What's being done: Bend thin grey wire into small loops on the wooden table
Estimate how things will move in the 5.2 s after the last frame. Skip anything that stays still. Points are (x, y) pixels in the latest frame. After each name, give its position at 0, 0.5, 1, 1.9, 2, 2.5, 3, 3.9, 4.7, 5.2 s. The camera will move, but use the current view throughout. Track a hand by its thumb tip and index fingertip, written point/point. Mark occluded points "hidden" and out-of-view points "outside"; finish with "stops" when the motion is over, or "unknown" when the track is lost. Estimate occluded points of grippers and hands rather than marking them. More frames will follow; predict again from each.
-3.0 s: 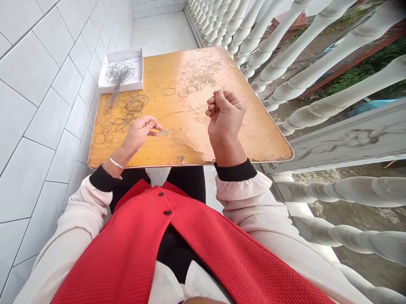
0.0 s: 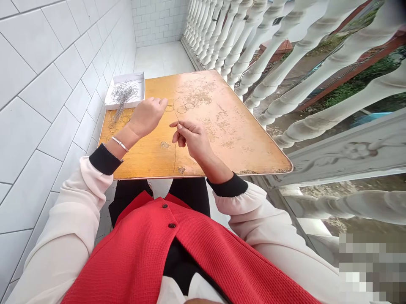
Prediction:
thin grey wire: (178, 123) (180, 119) (184, 119) (184, 121) (183, 120) (182, 119) (184, 118) (188, 113) (195, 112) (202, 108)
left hand: (156, 109)/(165, 112) (165, 99)/(171, 100) (171, 105)/(172, 100) (163, 107)/(172, 107) (166, 103)/(172, 105) (170, 98)/(174, 97) (168, 97)/(167, 107) (171, 144)/(179, 143) (170, 119)/(176, 122) (164, 122)/(172, 127)
right hand: (173, 121)/(170, 128) (175, 119)/(170, 126) (178, 120)/(174, 125) (181, 120)/(177, 126) (179, 120)/(175, 126) (178, 119)/(173, 124) (179, 118)/(175, 125) (184, 115)/(179, 115) (190, 107)/(182, 115) (186, 110)/(182, 114)

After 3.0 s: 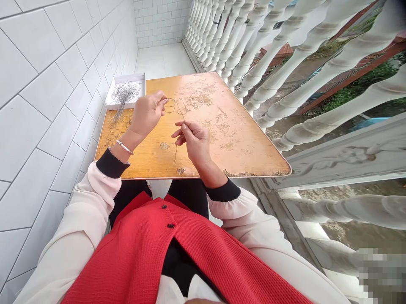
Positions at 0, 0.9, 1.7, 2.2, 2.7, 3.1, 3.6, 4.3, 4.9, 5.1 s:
thin grey wire: (184, 120) (188, 115) (195, 113) (201, 110) (179, 116) (182, 116) (185, 115) (192, 114) (179, 121) (176, 124)
left hand: (168, 98)/(167, 108) (171, 145)/(178, 145) (170, 120)/(176, 123) (164, 123)/(172, 128) (173, 99)/(166, 117) (186, 106)/(174, 123) (173, 104)/(171, 113) (179, 147)/(179, 139) (180, 133)/(175, 134) (176, 133)/(173, 138)
right hand: (179, 120)/(175, 126) (184, 117)/(179, 117) (190, 109)/(182, 116) (186, 111)/(182, 115) (185, 121)/(178, 124) (188, 119)/(182, 120) (180, 119)/(176, 129) (185, 111)/(176, 120) (171, 123)/(172, 135) (169, 127)/(170, 140)

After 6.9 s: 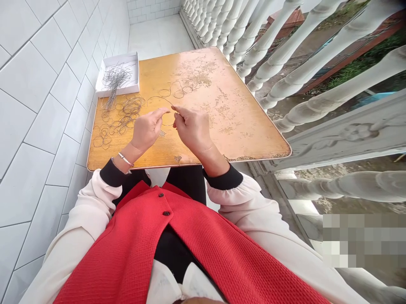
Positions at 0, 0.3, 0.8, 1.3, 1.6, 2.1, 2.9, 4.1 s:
thin grey wire: (169, 103) (168, 106) (174, 103) (169, 108) (175, 104) (181, 103) (175, 106) (171, 110)
left hand: (160, 114)/(169, 112) (162, 114)/(170, 113) (169, 121)/(165, 108) (167, 112)/(168, 114) (163, 112)/(162, 115) (160, 107)/(158, 117) (169, 112)/(169, 119) (168, 99)/(168, 106)
right hand: (174, 113)/(167, 108) (171, 113)/(165, 112) (173, 109)/(168, 115) (166, 116)/(164, 122) (171, 112)/(170, 119) (174, 114)/(172, 120) (168, 114)/(165, 121) (163, 117)/(166, 126)

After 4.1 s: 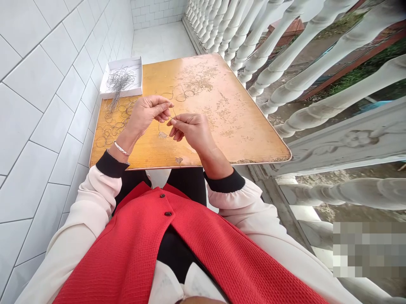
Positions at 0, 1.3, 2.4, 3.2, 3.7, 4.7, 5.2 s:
thin grey wire: (174, 112) (175, 112) (176, 110) (176, 110) (181, 104) stops
left hand: (171, 102)/(171, 108) (167, 89)/(170, 112) (169, 96)/(172, 109) (167, 92)/(172, 110) (174, 107)/(175, 110) (184, 133)/(177, 107) (182, 130)/(177, 114)
right hand: (166, 119)/(168, 128) (165, 118)/(167, 125) (170, 116)/(167, 118) (174, 110)/(171, 119) (181, 104)/(177, 113) (181, 106)/(184, 111) (177, 107)/(184, 113)

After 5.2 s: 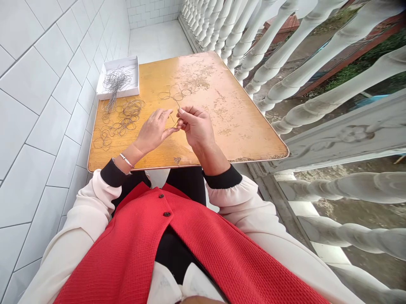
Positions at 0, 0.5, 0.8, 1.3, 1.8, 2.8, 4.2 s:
left hand: (179, 130)/(174, 114) (184, 129)/(176, 112) (184, 128)/(178, 112) (188, 127)/(181, 109) (171, 116)/(169, 121) (168, 113)/(168, 123) (166, 97)/(168, 102)
right hand: (174, 107)/(180, 113) (173, 109)/(176, 119) (172, 110)/(175, 117) (173, 110)/(177, 117) (169, 115)/(173, 118) (176, 110)/(178, 121) (167, 119)/(174, 128)

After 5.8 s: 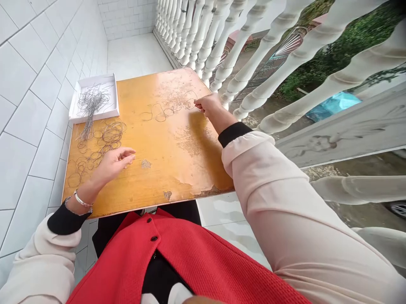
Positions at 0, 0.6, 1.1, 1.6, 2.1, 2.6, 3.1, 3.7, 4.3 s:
thin grey wire: hidden hidden hidden (124, 128) (124, 124) (129, 121) (140, 126) (151, 126) (153, 134)
left hand: (137, 158)/(137, 156) (137, 161)/(137, 161) (91, 151)/(90, 152) (106, 179)/(108, 177) (109, 180)/(111, 180) (98, 167)/(99, 162) (131, 125)/(131, 124) unknown
right hand: (193, 104)/(197, 103) (193, 101)/(196, 101) (177, 105)/(175, 104) (130, 127)/(124, 129) (126, 119)/(127, 122) (133, 106)/(132, 108) (128, 104)/(138, 111) (167, 111)/(172, 121) (175, 137)/(170, 130)

